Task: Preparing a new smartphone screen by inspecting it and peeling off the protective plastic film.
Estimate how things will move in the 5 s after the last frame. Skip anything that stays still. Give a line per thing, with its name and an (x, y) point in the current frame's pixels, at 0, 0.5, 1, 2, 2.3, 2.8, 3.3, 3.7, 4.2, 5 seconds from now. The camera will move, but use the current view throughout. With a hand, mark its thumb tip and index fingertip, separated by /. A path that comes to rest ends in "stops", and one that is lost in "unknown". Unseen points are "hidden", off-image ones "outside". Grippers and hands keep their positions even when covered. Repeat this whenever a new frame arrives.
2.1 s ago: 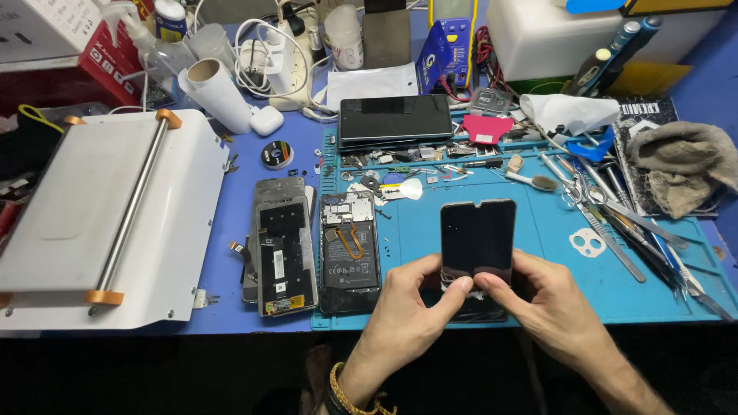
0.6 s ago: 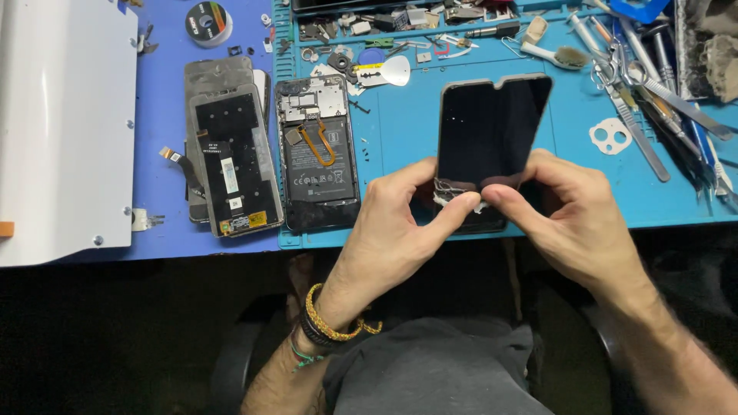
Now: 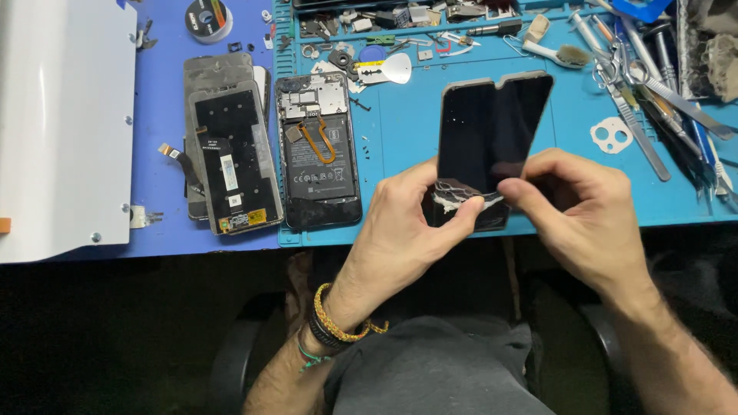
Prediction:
left hand: (478, 200)/(469, 193) (486, 191)/(478, 188) (478, 183)/(460, 187) (470, 190)/(428, 203) (470, 191)/(427, 204) (467, 189)/(423, 203) (468, 190)/(424, 202) (465, 192)/(434, 201) (488, 195)/(462, 138) (478, 208)/(468, 163)
right hand: (505, 184)/(515, 193) (504, 201)/(504, 188) (505, 197)/(512, 190) (495, 182)/(514, 189) (500, 203)/(510, 195) (506, 201)/(513, 194) (508, 199)/(516, 198) (498, 187)/(514, 193) (502, 203)/(504, 192) (486, 189)/(498, 192)

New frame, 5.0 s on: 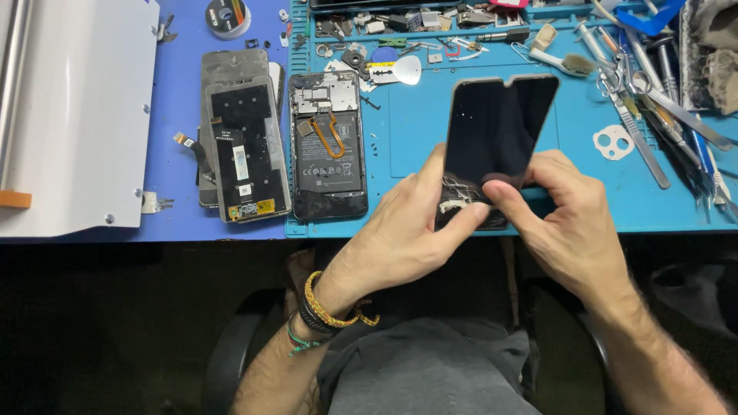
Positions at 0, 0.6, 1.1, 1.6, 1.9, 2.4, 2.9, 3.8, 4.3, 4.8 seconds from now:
left hand: (485, 204)/(477, 162) (472, 198)/(461, 177) (481, 190)/(472, 186) (479, 186)/(460, 178) (478, 196)/(452, 179) (480, 186)/(475, 178) (479, 203)/(451, 205) (472, 195)/(449, 197) stops
right hand: (493, 189)/(504, 193) (494, 186)/(510, 200) (498, 207)/(493, 191) (496, 202)/(494, 191) (499, 205)/(496, 205) (495, 203)/(490, 188) (506, 195)/(515, 204) (501, 205)/(516, 206) (495, 193)/(517, 201) (509, 198)/(513, 205)

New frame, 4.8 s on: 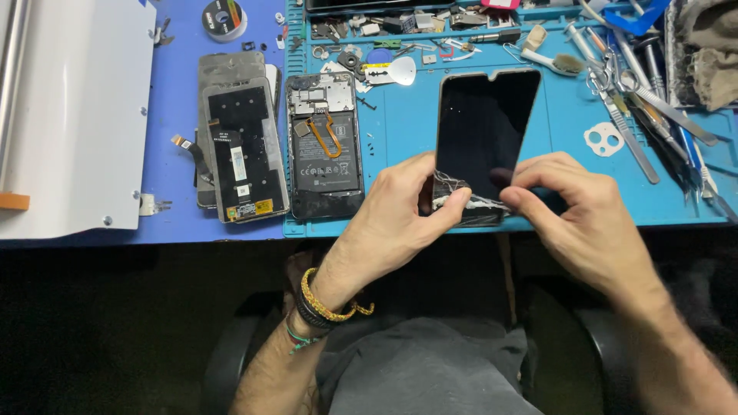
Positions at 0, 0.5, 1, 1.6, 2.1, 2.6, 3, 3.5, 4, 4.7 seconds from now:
black smartphone screen with protective film: (481, 144) (482, 144) (481, 145) (482, 147) (492, 149) (485, 145) (480, 146) (479, 174) (520, 139) (511, 142)
left hand: (466, 190)/(450, 195) (466, 190)/(452, 194) (465, 194)/(454, 193) (465, 195)/(448, 199) (461, 176)/(456, 178) (441, 170)/(435, 198) (439, 174)/(438, 184) (436, 191)/(443, 195) (473, 170)/(472, 167) (470, 182)/(471, 182)
right hand: (505, 195)/(508, 201) (505, 209)/(507, 192) (494, 242)/(490, 198) (499, 217)/(495, 208) (484, 207)/(490, 203) (460, 175)/(491, 144) (460, 190)/(489, 150) (455, 201)/(482, 152) (487, 171)/(520, 124) (501, 160)/(507, 150)

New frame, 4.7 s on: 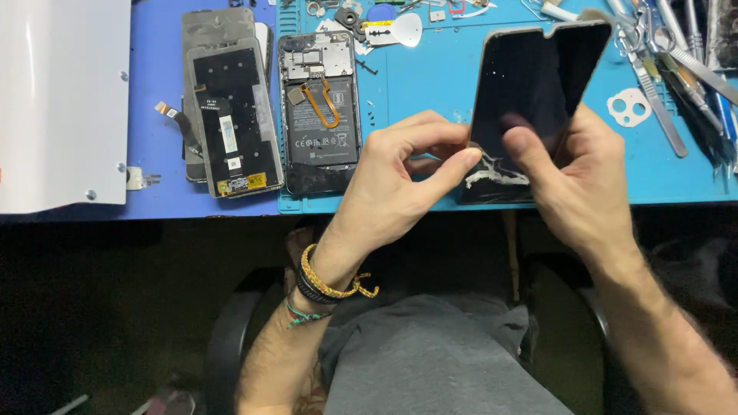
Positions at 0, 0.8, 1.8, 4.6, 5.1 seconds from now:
black smartphone screen with protective film: (524, 111) (520, 110) (511, 126) stops
left hand: (477, 155)/(477, 155) (474, 152)/(473, 164) (480, 154)/(473, 170) (473, 155)/(469, 165) (468, 153)/(474, 154)
right hand: (512, 131)/(518, 121) (490, 148)/(508, 135) (492, 176)/(484, 148) outside unknown

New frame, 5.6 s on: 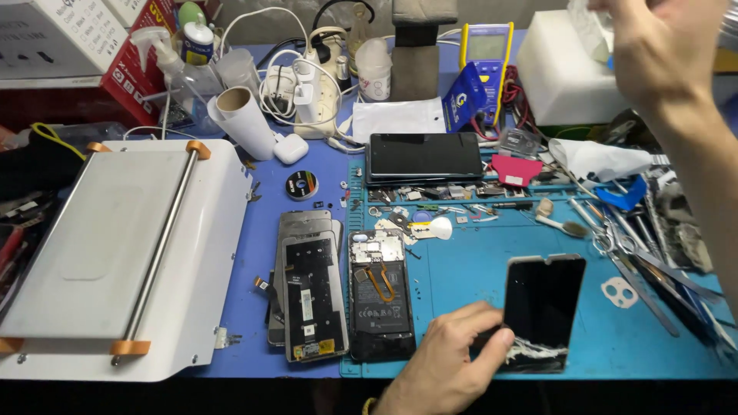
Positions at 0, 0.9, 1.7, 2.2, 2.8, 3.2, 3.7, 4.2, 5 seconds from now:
left hand: (510, 331)/(499, 343) (516, 335)/(511, 335) (515, 332)/(512, 334) (521, 342)/(525, 336) (520, 358)/(530, 339) (512, 335)/(515, 343) (513, 331)/(512, 340) (514, 353)/(524, 339) (498, 343)/(515, 337)

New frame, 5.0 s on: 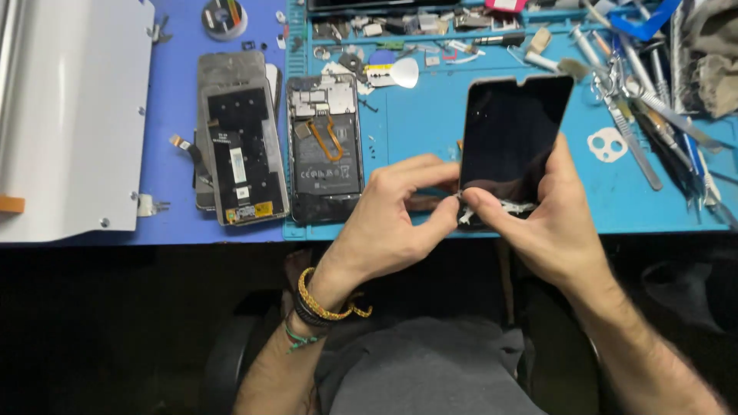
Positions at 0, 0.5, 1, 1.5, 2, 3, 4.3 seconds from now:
left hand: (450, 195)/(471, 188) (460, 180)/(468, 189) (460, 178)/(465, 178) (460, 179)/(465, 179) (460, 180)/(464, 182) (454, 173)/(457, 173) (457, 195)/(465, 196)
right hand: (470, 194)/(500, 134) (472, 180)/(509, 136) (477, 201)/(500, 138) (486, 211)/(500, 145) (487, 204)/(499, 159) (494, 184)/(495, 156) (475, 198)/(495, 152)

